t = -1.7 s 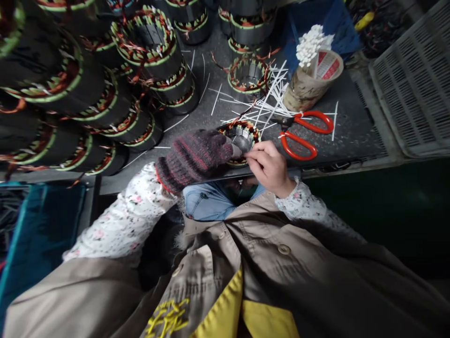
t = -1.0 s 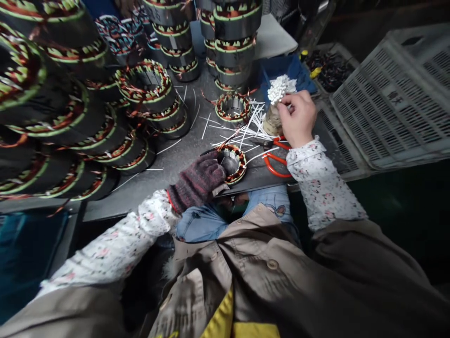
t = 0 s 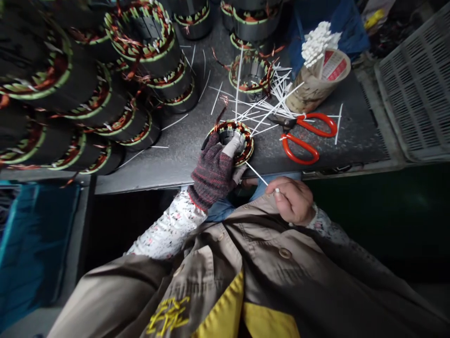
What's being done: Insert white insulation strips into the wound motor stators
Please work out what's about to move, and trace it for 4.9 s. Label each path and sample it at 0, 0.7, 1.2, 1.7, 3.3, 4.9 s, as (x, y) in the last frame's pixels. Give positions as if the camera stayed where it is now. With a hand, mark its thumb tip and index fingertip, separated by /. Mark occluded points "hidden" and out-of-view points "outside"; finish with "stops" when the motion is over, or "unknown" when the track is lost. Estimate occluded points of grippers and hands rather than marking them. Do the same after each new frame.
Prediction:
wound motor stator: (233, 145) (229, 145) (230, 144) (232, 148) (229, 148) outside
red-handled scissors: (299, 131) (299, 131) (299, 131) (299, 131) (280, 163) (299, 133)
white plastic strip: (259, 177) (247, 162) (256, 167) (246, 159) (234, 154) hidden
left hand: (245, 166)/(243, 138) (242, 162)/(245, 157) (242, 163)/(242, 157) (250, 172)/(240, 170) (242, 176)/(233, 163) outside
right hand: (273, 191)/(270, 199) (248, 161)/(252, 172) (266, 178)/(262, 187) (269, 124)/(260, 146) (275, 165)/(271, 147) (292, 143)/(290, 136)

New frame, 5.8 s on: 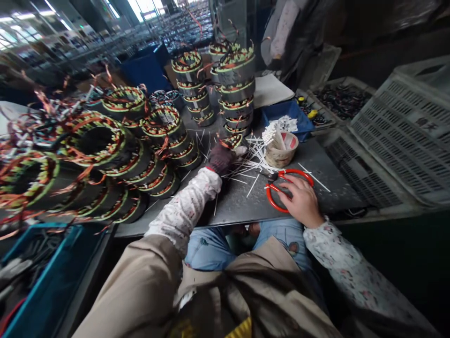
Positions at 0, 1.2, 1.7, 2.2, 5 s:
wound motor stator: (233, 147) (215, 196) (220, 196) hidden (228, 196)
red-handled scissors: (281, 183) (267, 188) stops
white plastic strip: hidden (261, 168) (243, 214) (239, 205) hidden
left hand: (243, 149)/(240, 145) (227, 244)/(222, 237) (237, 210)/(227, 186) unknown
right hand: (280, 190)/(277, 186) (273, 200)/(265, 195) (251, 222)/(249, 229) (242, 202)/(241, 206) (272, 141)/(277, 143)

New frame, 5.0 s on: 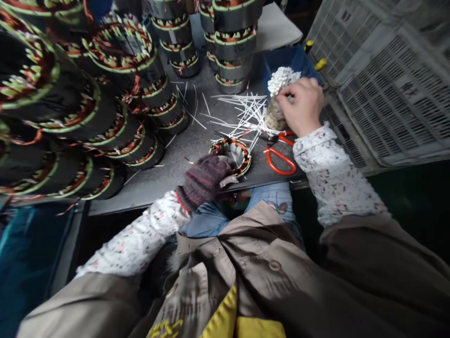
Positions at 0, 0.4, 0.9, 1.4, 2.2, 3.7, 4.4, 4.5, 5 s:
white plastic strip: hidden (282, 93) (249, 168) (251, 172) (255, 180) (247, 170) (244, 171) (243, 171) (252, 173)
left hand: (237, 177)/(234, 168) (227, 173)/(234, 168) (220, 175)/(234, 169) (249, 189)/(249, 171) (239, 175)/(241, 155) (240, 169)/(241, 164) stops
right hand: (277, 96)/(282, 99) (278, 94)/(280, 96) (253, 169)/(252, 175) (250, 172)/(244, 174) (270, 203)/(269, 207) (250, 171)/(253, 178) (247, 173)/(250, 180) (246, 171)/(248, 177) (252, 177)/(257, 189)

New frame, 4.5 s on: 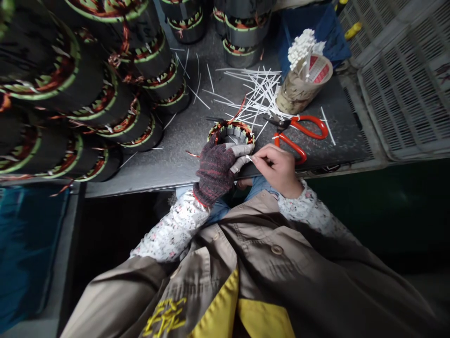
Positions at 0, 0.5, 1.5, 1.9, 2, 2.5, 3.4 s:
wound motor stator: (231, 143) (232, 142) (243, 144) (243, 145) (244, 144) (246, 143) (233, 143)
white plastic strip: (250, 158) (262, 160) (245, 146) (245, 146) (247, 147) (243, 131) (232, 90)
white plastic strip: hidden hidden hidden hidden hidden (309, 69) (261, 172)
left hand: (247, 158)/(249, 150) (247, 158)/(246, 151) (247, 179)/(245, 154) (240, 162)/(239, 157) unknown
right hand: (253, 158)/(255, 165) (263, 165)/(266, 179) (253, 160)/(246, 161) (251, 160)/(244, 161) (252, 161)/(247, 161) (302, 91)/(307, 96) (280, 188)/(277, 195)

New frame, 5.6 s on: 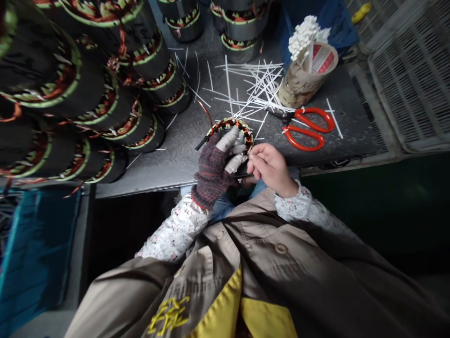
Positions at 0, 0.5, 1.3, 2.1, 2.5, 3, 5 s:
wound motor stator: (231, 143) (230, 141) (229, 142) (235, 148) (231, 147) (230, 148) outside
red-handled scissors: (298, 124) (298, 124) (298, 124) (297, 128) (281, 144) (280, 154) (291, 134)
white plastic strip: (249, 157) (251, 160) (251, 164) (236, 146) (236, 146) (236, 146) hidden
left hand: (242, 156)/(242, 131) (245, 156)/(248, 150) (238, 157)/(246, 140) (256, 171)/(244, 154) (246, 175)/(232, 162) (246, 172)/(231, 163) (120, 11)/outside
right hand: (251, 156)/(252, 159) (253, 160)/(257, 171) (274, 170)/(269, 188) (313, 133)/(299, 119) (272, 144)/(272, 125) (279, 155)/(275, 140) (290, 141)/(285, 137)

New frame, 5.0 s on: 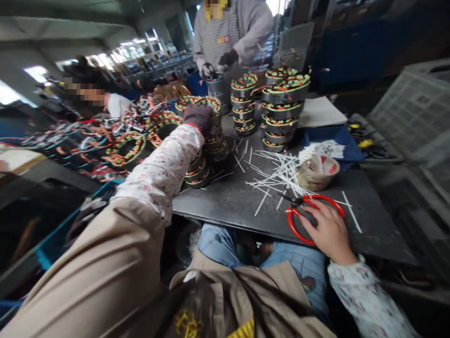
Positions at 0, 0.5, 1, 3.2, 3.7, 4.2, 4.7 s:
red-handled scissors: (307, 210) (309, 211) (310, 213) (327, 210) (320, 211) stops
left hand: (218, 132)/(212, 118) (277, 150)/(269, 152) (274, 157)/(270, 154) unknown
right hand: (304, 216)/(302, 211) (303, 215)/(302, 210) (304, 214)/(304, 212) (324, 210)/(325, 208) (314, 165)/(315, 167) (319, 159)/(322, 162) (313, 170)/(312, 169)

